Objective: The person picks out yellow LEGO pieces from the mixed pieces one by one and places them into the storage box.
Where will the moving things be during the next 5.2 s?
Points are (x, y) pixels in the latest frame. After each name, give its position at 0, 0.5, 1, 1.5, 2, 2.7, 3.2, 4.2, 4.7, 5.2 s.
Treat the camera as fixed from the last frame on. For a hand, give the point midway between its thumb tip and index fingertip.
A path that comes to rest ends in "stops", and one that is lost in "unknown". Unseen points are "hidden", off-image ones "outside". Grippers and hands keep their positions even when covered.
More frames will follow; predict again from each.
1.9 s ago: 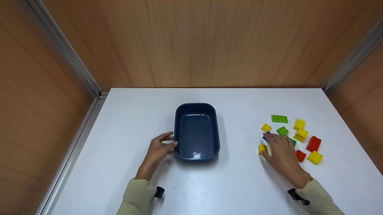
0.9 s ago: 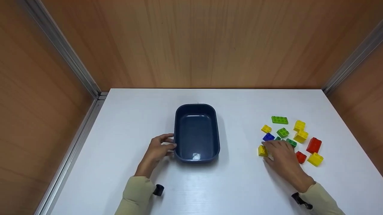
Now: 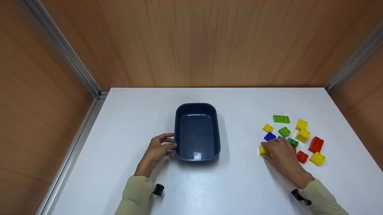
yellow square LEGO brick: (263, 150) (262, 146) (254, 139) (243, 131) (231, 127) (217, 126) (206, 129) (192, 137) (190, 141) (188, 146)
right hand: (260, 151) (259, 148) (250, 140) (239, 132) (226, 127) (213, 126) (202, 130) (187, 137) (187, 140) (183, 145)

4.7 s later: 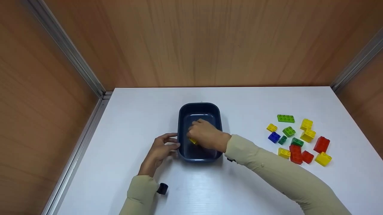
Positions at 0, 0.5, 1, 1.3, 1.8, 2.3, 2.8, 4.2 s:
yellow square LEGO brick: (193, 141) (191, 146) stops
right hand: (190, 140) (186, 145) (186, 146) (186, 146) (186, 147) (189, 144) (199, 139) (239, 130)

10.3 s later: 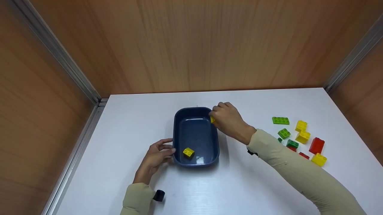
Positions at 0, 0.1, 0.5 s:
right hand: (209, 118) (207, 118) (202, 118)

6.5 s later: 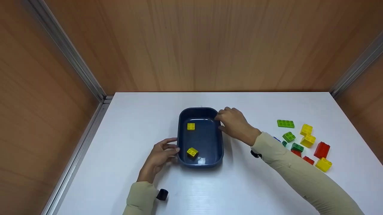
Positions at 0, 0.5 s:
right hand: (214, 124) (229, 122)

